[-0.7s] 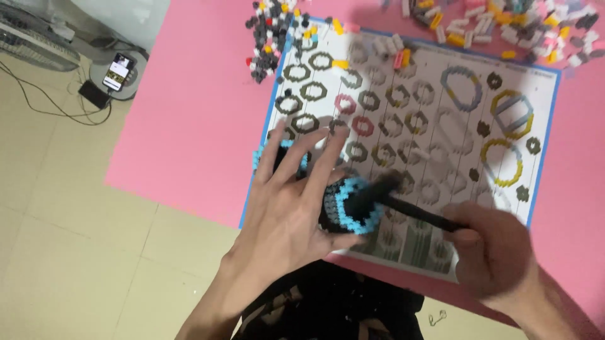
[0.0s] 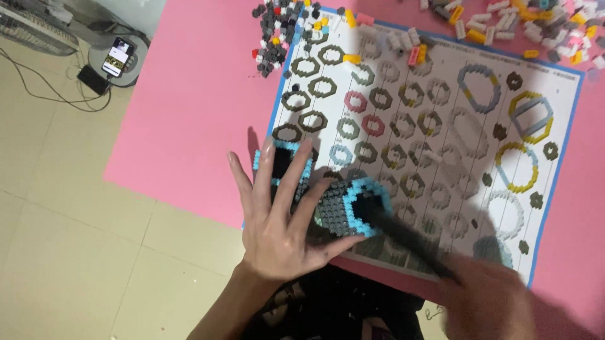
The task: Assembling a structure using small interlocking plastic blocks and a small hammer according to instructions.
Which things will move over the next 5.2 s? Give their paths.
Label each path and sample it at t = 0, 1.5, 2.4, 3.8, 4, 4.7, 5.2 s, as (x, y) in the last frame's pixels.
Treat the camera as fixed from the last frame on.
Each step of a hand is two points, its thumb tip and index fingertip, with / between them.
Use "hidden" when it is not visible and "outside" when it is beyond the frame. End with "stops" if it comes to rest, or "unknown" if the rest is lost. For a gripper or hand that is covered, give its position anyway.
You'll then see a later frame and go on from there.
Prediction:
small black hammer: (408, 242) (417, 244) (387, 242) (398, 219) (405, 233) (443, 237) (459, 254)
left hand: (367, 238)/(333, 180) (368, 237)/(334, 181) (369, 241)/(334, 179) (368, 237)/(336, 177) (369, 238)/(336, 176) (371, 235)/(337, 173) (370, 233)/(335, 168)
right hand: (451, 285)/(451, 281) (433, 285)/(445, 289) (427, 300)/(429, 296) (428, 271)/(435, 276) (448, 285)/(443, 283) (462, 288)/(459, 280) (455, 305)/(450, 281)

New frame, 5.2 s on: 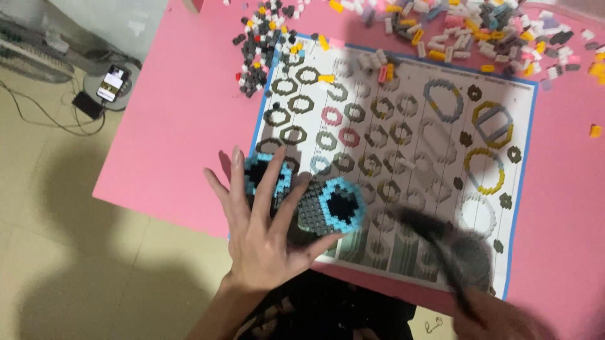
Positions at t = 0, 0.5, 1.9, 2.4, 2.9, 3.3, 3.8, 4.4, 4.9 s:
small black hammer: (444, 255) (505, 201) (446, 167) stops
gray block tube with blue rim: (332, 205) (328, 212) (361, 299) (374, 264) (371, 315) (400, 237) (402, 236) (401, 232) (406, 232)
left hand: (348, 232)/(312, 173) (346, 239)/(310, 183) outside/(377, 275) (356, 265)/(342, 213) (349, 333)/(350, 281) (310, 217)/(238, 144) (304, 205)/(227, 149) (297, 208)/(226, 154) (282, 204)/(228, 155)
right hand: (444, 306)/(438, 282) (470, 261)/(467, 252) (383, 263)/(372, 237) outside/(363, 193) (391, 262)/(332, 238) (370, 265)/(428, 186) (375, 268)/(417, 200) (370, 266)/(424, 197) (373, 259)/(423, 194)

